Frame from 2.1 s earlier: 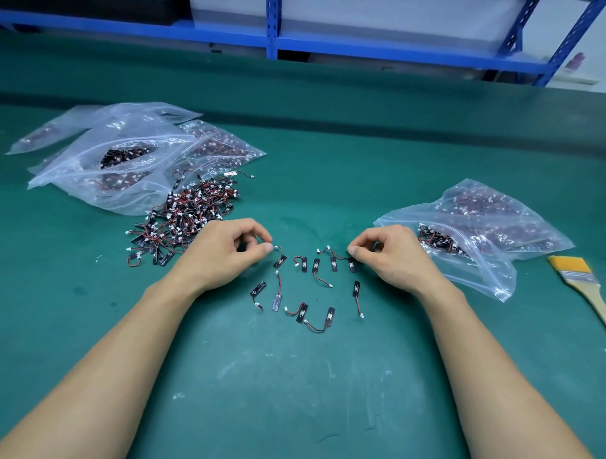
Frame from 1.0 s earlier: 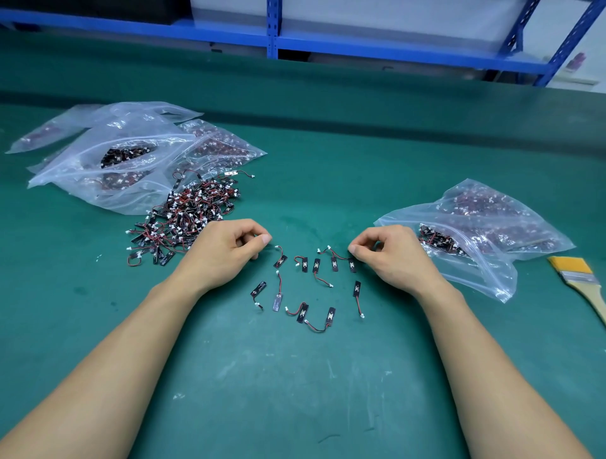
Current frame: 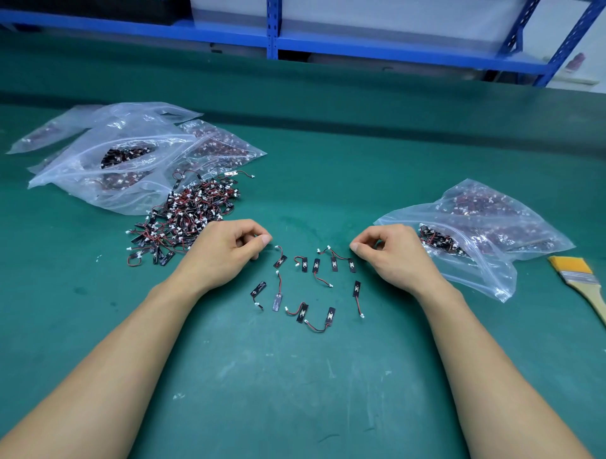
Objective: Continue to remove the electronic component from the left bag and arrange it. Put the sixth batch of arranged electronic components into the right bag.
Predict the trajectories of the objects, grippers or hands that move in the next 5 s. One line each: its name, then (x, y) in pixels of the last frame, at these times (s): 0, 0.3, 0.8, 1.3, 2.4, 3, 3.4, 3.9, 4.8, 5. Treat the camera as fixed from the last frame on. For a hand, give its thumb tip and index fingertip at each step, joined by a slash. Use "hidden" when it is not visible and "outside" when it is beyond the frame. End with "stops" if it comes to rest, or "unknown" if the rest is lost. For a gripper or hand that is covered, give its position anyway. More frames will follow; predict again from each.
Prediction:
bunch of small wired components: (308, 286) (308, 286) (308, 286) (308, 286) (308, 286) (324, 277) (340, 279) (312, 265) (298, 256) (299, 239)
small black wired component: hidden hidden hidden hidden hidden hidden hidden (344, 271) (330, 267) (331, 266)
left hand: (266, 239)/(270, 245) (266, 239)/(270, 245) (266, 238)/(270, 246) (267, 239)/(269, 246) (267, 241)/(270, 247) (335, 325)/(324, 242) (375, 297)/(366, 256) (334, 299)/(330, 244) (310, 262)/(318, 258) (321, 241)/(328, 238)

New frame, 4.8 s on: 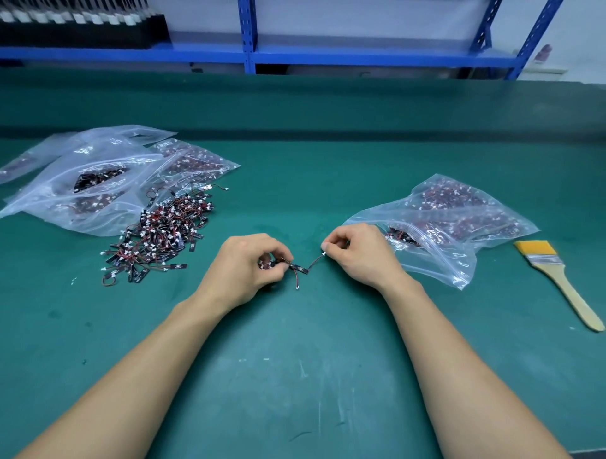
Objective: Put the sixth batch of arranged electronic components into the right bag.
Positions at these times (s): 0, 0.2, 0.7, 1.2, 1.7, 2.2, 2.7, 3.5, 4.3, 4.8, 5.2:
bunch of small wired components: (271, 262) (268, 246) (386, 230) (404, 236) (404, 236) (404, 236) (404, 236) hidden hidden hidden hidden
clear zip bag of components: (442, 222) (442, 222) (442, 222) (455, 219) (446, 223) (446, 223) (446, 223) (446, 223) (428, 214) (421, 223) (421, 223)
small black wired component: (299, 270) (297, 269) (297, 269) (297, 269) (297, 269) (300, 266) (372, 230) hidden hidden hidden hidden
left hand: (281, 267)/(287, 262) (288, 245)/(292, 242) (385, 243)/(399, 243) (420, 218)/(432, 206) (310, 242)/(310, 229) (295, 267)/(298, 266) (358, 229)/(361, 229) (351, 224)/(365, 223) (359, 196)/(367, 167) (312, 220)/(326, 207) (247, 234)/(234, 204)
right hand: (325, 245)/(325, 252) (324, 244)/(323, 250) (337, 245)/(332, 233) (327, 238)/(323, 230) (329, 237)/(326, 244) (327, 238)/(326, 247) (331, 237)/(329, 244) (300, 258)/(297, 241) (301, 257)/(314, 264) (311, 244)/(310, 240) (309, 246)/(309, 231)

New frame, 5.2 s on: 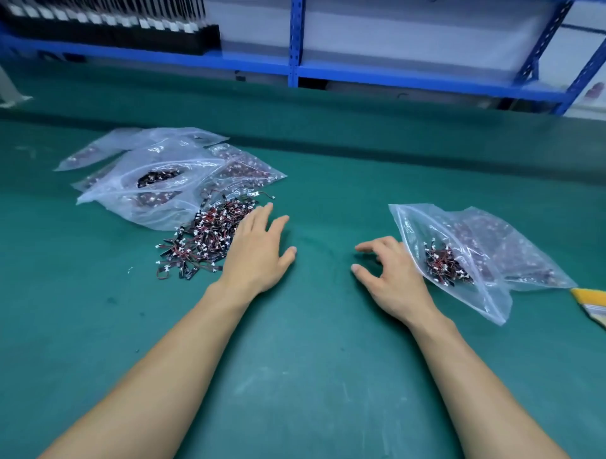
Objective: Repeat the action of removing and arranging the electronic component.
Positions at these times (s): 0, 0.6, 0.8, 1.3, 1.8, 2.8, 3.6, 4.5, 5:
small black wired component: hidden hidden hidden hidden hidden (326, 268) (349, 278) hidden hidden
small black wired component: hidden hidden hidden hidden (319, 299) (327, 289) (325, 288) (342, 275) (339, 277)
left hand: (294, 245)/(283, 214) (267, 227)/(268, 203) (255, 214)/(267, 206) (254, 183)/(260, 178) (309, 266)/(314, 250) (293, 273)/(301, 250) (276, 250)/(284, 236) (300, 271)/(305, 255) (306, 280)/(316, 271)
right hand: (354, 265)/(355, 249) (355, 265)/(355, 254) (355, 264)/(353, 253) (356, 263)/(355, 253) (356, 262)/(354, 253) (334, 271)/(335, 273) (329, 288)/(333, 283) (346, 262)/(348, 273) (351, 274)/(346, 269)

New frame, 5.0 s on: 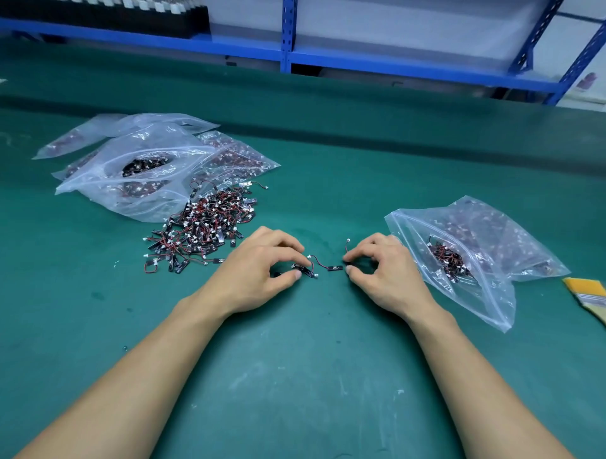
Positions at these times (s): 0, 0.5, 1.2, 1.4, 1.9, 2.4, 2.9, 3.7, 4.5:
left hand: (301, 272)/(311, 263) (290, 264)/(300, 257) (307, 271)/(311, 260) (316, 275)/(322, 257) (319, 279)/(320, 276) (316, 282)/(316, 279) (325, 271)/(323, 255) (323, 270)/(324, 250) (290, 260)/(295, 258)
right hand: (347, 266)/(342, 260) (338, 270)/(334, 263) (337, 267)/(339, 269) (337, 266)/(338, 268) (342, 263)/(344, 266) (349, 264)/(344, 264) (361, 262)/(350, 258) (351, 262)/(345, 258) (354, 259)/(345, 259)

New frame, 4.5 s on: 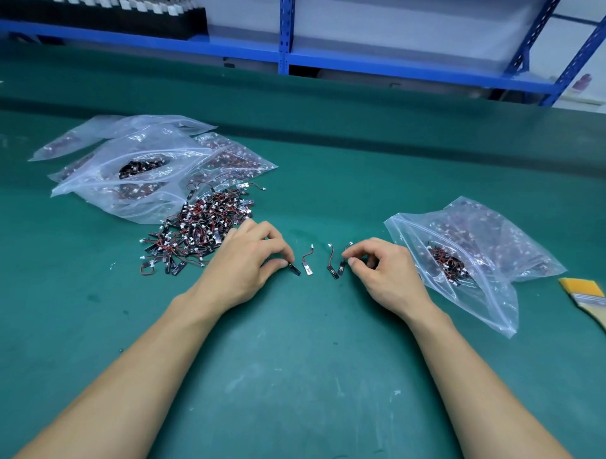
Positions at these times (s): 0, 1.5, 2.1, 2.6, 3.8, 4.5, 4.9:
small black wired component: hidden (263, 270) (261, 269) (274, 260) stops
left hand: (287, 262)/(292, 259) (260, 254)/(261, 253) (263, 252)/(266, 247) (269, 235)/(269, 226) (244, 209)/(254, 201) (232, 173)/(237, 171) (239, 199)/(249, 195)

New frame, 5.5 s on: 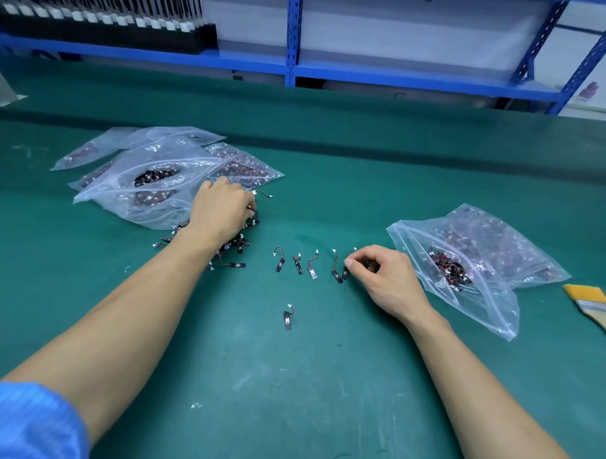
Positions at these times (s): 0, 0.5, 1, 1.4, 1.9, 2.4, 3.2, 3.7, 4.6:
tangled clump of wired components: (252, 206) (249, 193) (326, 274) (331, 310) (323, 288) (323, 303) (326, 314) stops
small black wired component: hidden hidden hidden hidden hidden hidden (315, 280) (326, 280) (353, 294)
left hand: (252, 207)/(252, 205) (251, 172)/(247, 173) (329, 261)/(326, 263) (333, 301)/(331, 303) (317, 279)/(318, 284) (315, 296)/(320, 296) (311, 281)/(316, 280) (324, 280)/(329, 277) (291, 250)/(297, 246)
right hand: (348, 262)/(348, 270) (347, 261)/(349, 269) (349, 259)/(349, 267) (349, 259)/(348, 266) (350, 260)/(350, 267) (350, 261)/(349, 268) (350, 258)/(351, 266) (326, 283)/(331, 282) (356, 297)/(364, 305)

